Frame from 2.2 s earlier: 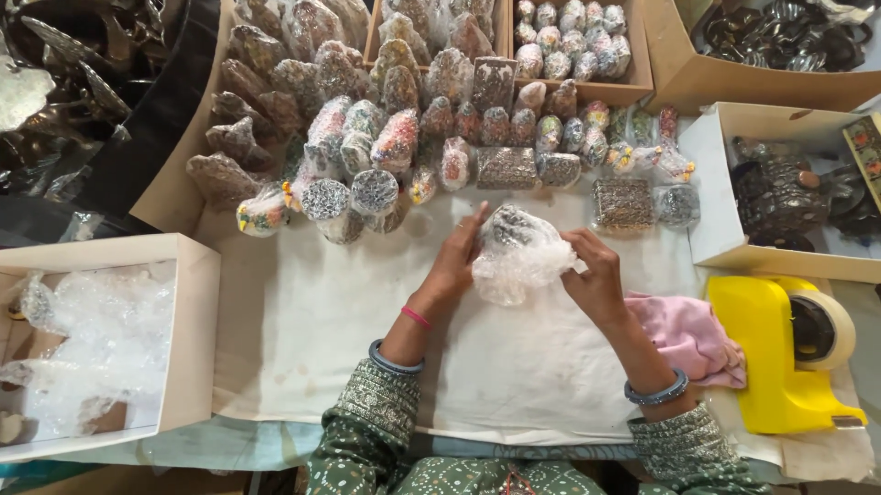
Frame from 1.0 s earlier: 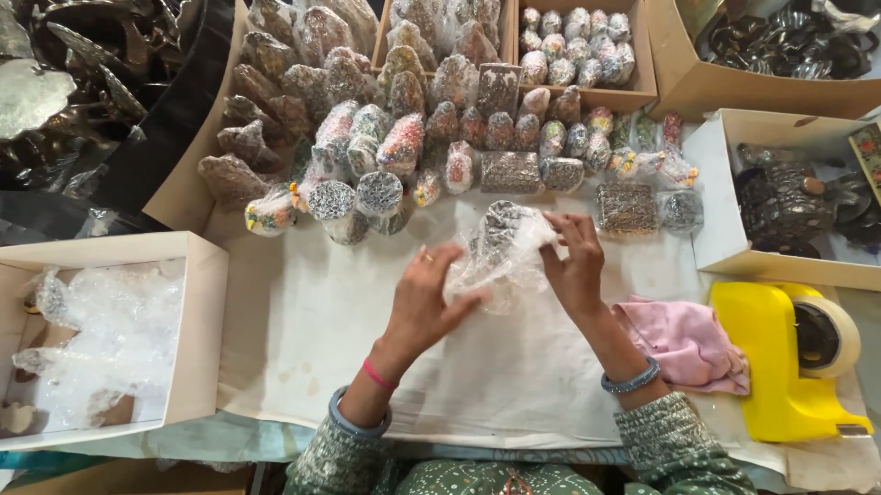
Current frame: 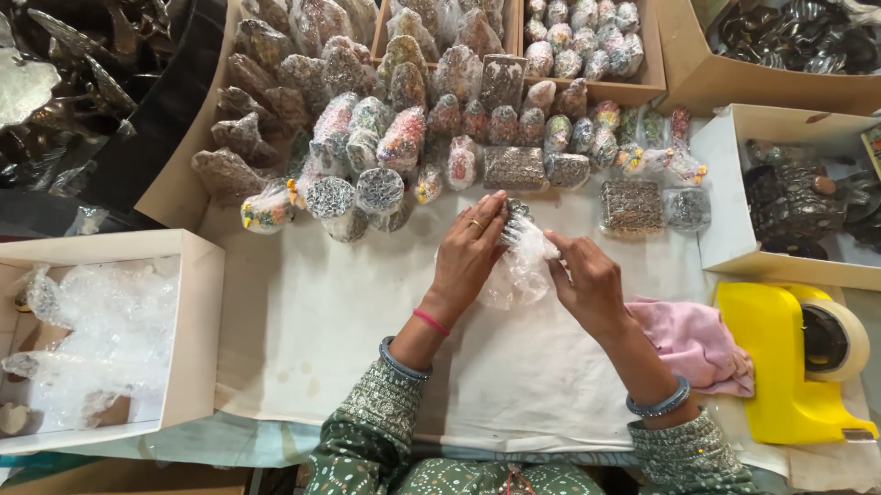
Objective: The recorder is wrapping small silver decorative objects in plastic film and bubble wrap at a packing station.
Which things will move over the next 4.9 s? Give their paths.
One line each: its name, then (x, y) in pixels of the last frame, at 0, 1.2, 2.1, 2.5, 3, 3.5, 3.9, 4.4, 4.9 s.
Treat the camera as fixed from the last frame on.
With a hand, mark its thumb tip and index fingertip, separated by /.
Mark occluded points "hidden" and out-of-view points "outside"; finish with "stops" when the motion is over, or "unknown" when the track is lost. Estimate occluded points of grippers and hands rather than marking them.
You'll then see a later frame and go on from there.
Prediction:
small silver candle holder: (511, 231) (494, 258) (543, 313) (525, 263) (510, 251) (508, 252) (501, 242) (501, 242) (504, 231)
clear plastic wrap sheet: (520, 261) (502, 249) (515, 249) (498, 226) (524, 232) (526, 253) (524, 259) (520, 254) (497, 249)
left hand: (506, 247)/(506, 204) (439, 237)/(437, 232) (446, 228)/(453, 217) (461, 184)/(467, 167) (500, 234)/(515, 205) (493, 234)/(506, 202) (525, 268)/(489, 185) (475, 249)/(495, 227) (473, 251)/(493, 228)
right hand: (548, 258)/(549, 228) (592, 217)/(593, 211) (557, 355)/(543, 330) (543, 254)/(540, 239) (525, 236)/(530, 240) (545, 227)/(532, 193) (558, 224)/(539, 199) (524, 287)/(519, 269) (488, 247)/(506, 177)

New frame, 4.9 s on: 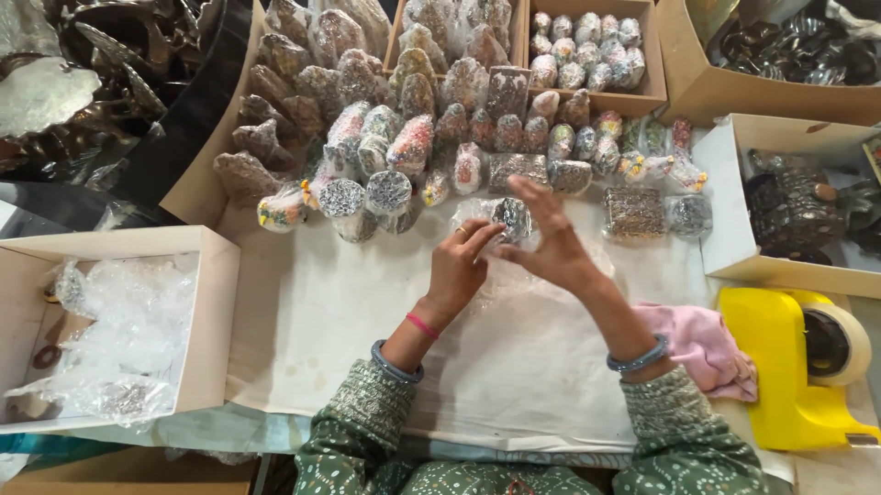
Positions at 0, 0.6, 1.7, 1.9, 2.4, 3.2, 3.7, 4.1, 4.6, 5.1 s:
small silver candle holder: (509, 227) (510, 223) (511, 224) (513, 225) (524, 222) (518, 221) (513, 221) (518, 221) (524, 218) (522, 226)
clear plastic wrap sheet: (504, 250) (507, 243) (539, 232) (533, 236) (545, 239) (549, 233) (529, 229) (518, 222) (512, 240) (523, 255)
left hand: (480, 252)/(500, 229) (486, 257)/(481, 208) (506, 236)/(482, 222) (503, 237)/(486, 215) (500, 251)/(491, 207) (496, 233)/(489, 198) (499, 232)/(485, 198) (513, 252)/(498, 244) (483, 241)/(492, 222) (516, 253)/(501, 205)
right hand: (495, 248)/(513, 179) (498, 244)/(534, 174) (509, 276)/(512, 246) (505, 293)/(508, 266) (536, 264)/(524, 239) (513, 264)/(513, 252) (515, 239)/(561, 181) (513, 226)/(539, 219) (519, 225)/(534, 211) (535, 229)/(533, 213)

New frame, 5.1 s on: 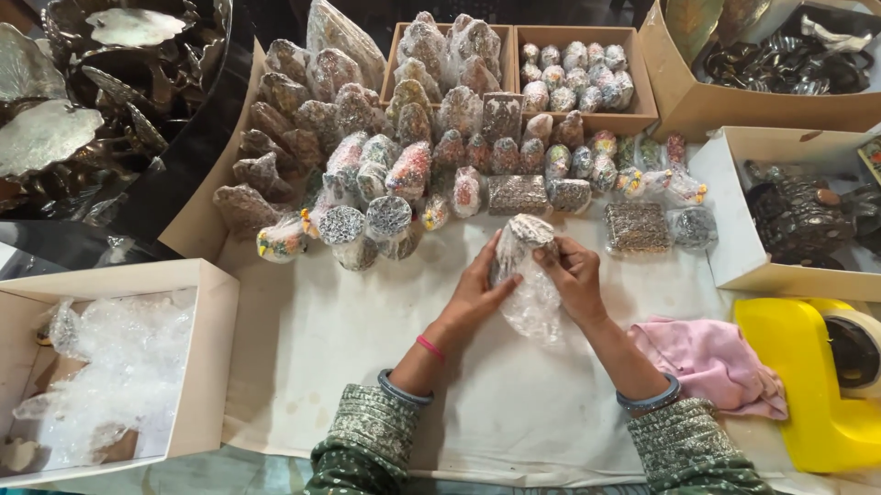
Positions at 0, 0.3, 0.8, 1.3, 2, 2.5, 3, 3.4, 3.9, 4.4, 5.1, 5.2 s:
small silver candle holder: (524, 246) (512, 245) (512, 246) (494, 239) (484, 239) (497, 250) (501, 254) (498, 253) (495, 247) (511, 249) stops
clear plastic wrap sheet: (527, 279) (519, 271) (515, 263) (503, 263) (522, 257) (524, 259) (529, 266) (520, 265) (510, 269) (523, 267) stops
left hand: (520, 277)/(503, 232) (513, 270)/(499, 232) (511, 267)/(496, 233) (495, 267)/(497, 237) (494, 244)/(492, 233) (504, 261)/(496, 248) (503, 267)/(499, 246) (506, 265)/(500, 248) (503, 259)/(501, 242) (508, 275)/(505, 257) (502, 265)/(498, 249) (501, 266)/(498, 250)
right hand: (537, 253)/(534, 238) (527, 254)/(534, 245) (522, 262)/(538, 259) (509, 277)/(514, 249) (558, 261)/(578, 245) (537, 285)/(538, 279) (550, 285)/(550, 251) (523, 287)/(537, 252) (518, 302)/(517, 264) (527, 289)/(529, 253) (527, 286)/(532, 261) (523, 289)/(527, 262)

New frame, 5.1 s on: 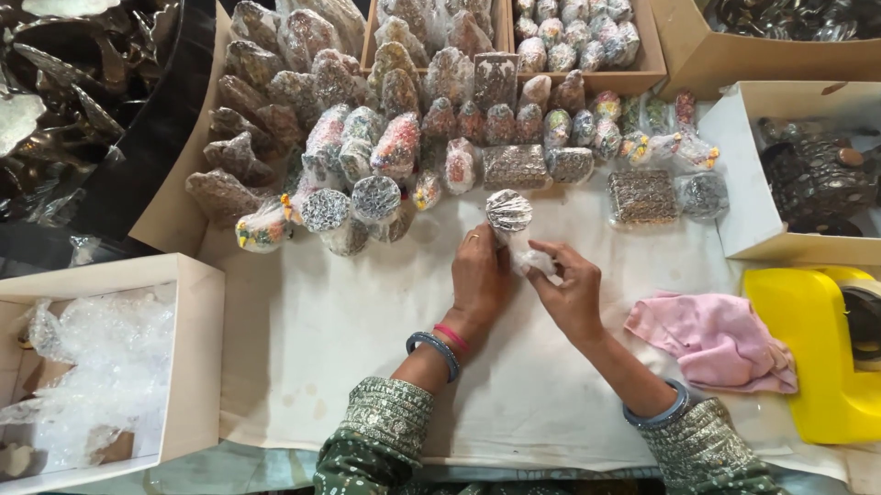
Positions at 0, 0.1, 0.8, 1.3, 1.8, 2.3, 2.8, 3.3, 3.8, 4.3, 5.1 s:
small silver candle holder: (508, 230) (507, 230) (511, 244) (514, 244) (543, 246) (546, 261) (529, 259) (484, 232) (523, 247) (521, 254) (533, 255)
clear plastic wrap sheet: (522, 249) (521, 249) (511, 255) (515, 255) (543, 256) (546, 267) (529, 265) (489, 237) (522, 253) (521, 255) (533, 256)
left hand: (500, 247)/(496, 230) (499, 248)/(495, 230) (515, 281)/(519, 237) (510, 267)/(500, 256) (521, 270)/(526, 253) (544, 295)/(538, 241) (553, 296)/(525, 224) (493, 242)/(498, 223) (522, 273)/(523, 242) (535, 276)/(517, 243) (533, 270)/(528, 240)
right hand: (528, 268)/(532, 242) (523, 272)/(528, 244) (515, 279)/(524, 257) (527, 275)/(539, 235) (517, 277)/(540, 235) (532, 290)/(532, 268) (515, 286)/(525, 248) (546, 261)/(544, 223) (518, 275)/(528, 252) (507, 297)/(521, 253) (520, 267)/(538, 241)

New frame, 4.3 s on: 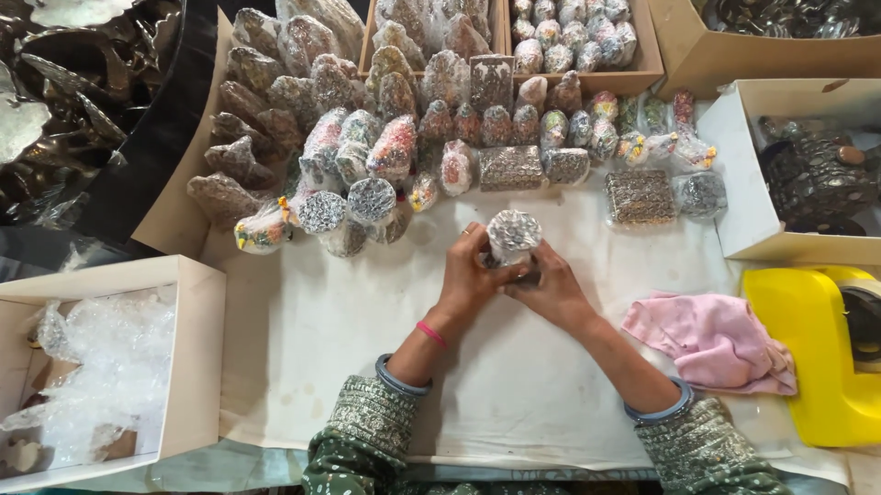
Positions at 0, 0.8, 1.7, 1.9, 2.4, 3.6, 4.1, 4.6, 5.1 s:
small silver candle holder: (513, 247) (526, 248) (514, 241) (514, 242) (534, 245) (537, 247) (509, 234) (514, 221) (542, 227)
clear plastic wrap sheet: (513, 249) (526, 249) (514, 242) (514, 243) (533, 245) (538, 247) (509, 236) (514, 223) (541, 228)
left hand: (527, 269)/(509, 236) (525, 263)/(520, 233) (519, 261)/(510, 242) (520, 272)/(510, 242) (516, 270)/(511, 228) (515, 278)/(514, 222) (516, 259)/(507, 230) (518, 247)/(512, 228) (536, 257)/(536, 217)
right hand: (501, 291)/(514, 246) (514, 261)/(531, 234) (521, 269)/(524, 241) (525, 268)/(526, 247) (506, 257)/(514, 237) (518, 249)/(522, 239) (497, 271)/(515, 237) (529, 247)/(527, 232) (519, 243)/(539, 208)

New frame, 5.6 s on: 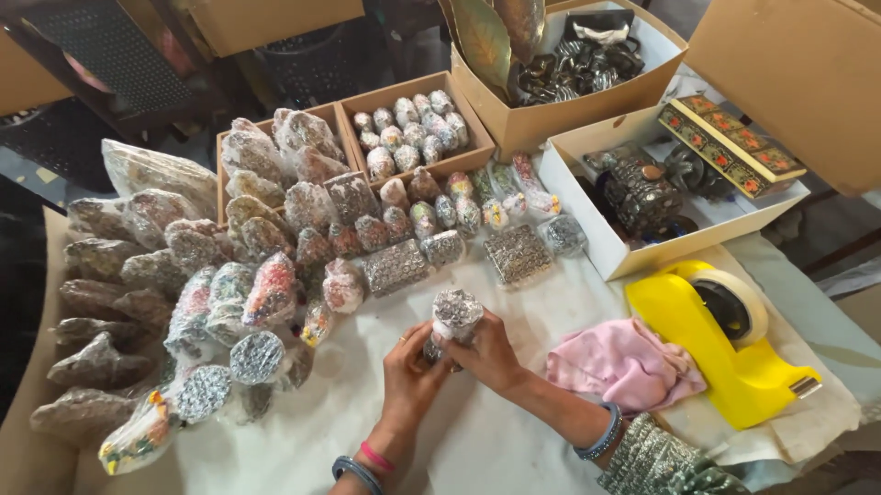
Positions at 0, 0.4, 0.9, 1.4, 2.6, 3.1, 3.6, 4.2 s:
small silver candle holder: (449, 326) (438, 319) (428, 322) (419, 314) (436, 318) (442, 312) (434, 307) (437, 313)
clear plastic wrap sheet: (449, 327) (438, 320) (432, 324) (422, 316) (435, 318) (441, 313) (434, 308) (437, 315)
left hand: (452, 362)/(441, 324) (443, 344)/(434, 327) (437, 345)/(428, 320) (425, 337)/(423, 315) (441, 346)/(418, 324) (441, 345)/(423, 322) (434, 334)/(423, 323) (434, 337)/(426, 316)
right hand: (437, 337)/(441, 324) (437, 342)/(448, 321) (480, 305)/(471, 310) (451, 333)/(448, 325) (441, 334)/(440, 316) (433, 330)/(439, 316) (470, 344)/(471, 332) (854, 391)/(851, 376)

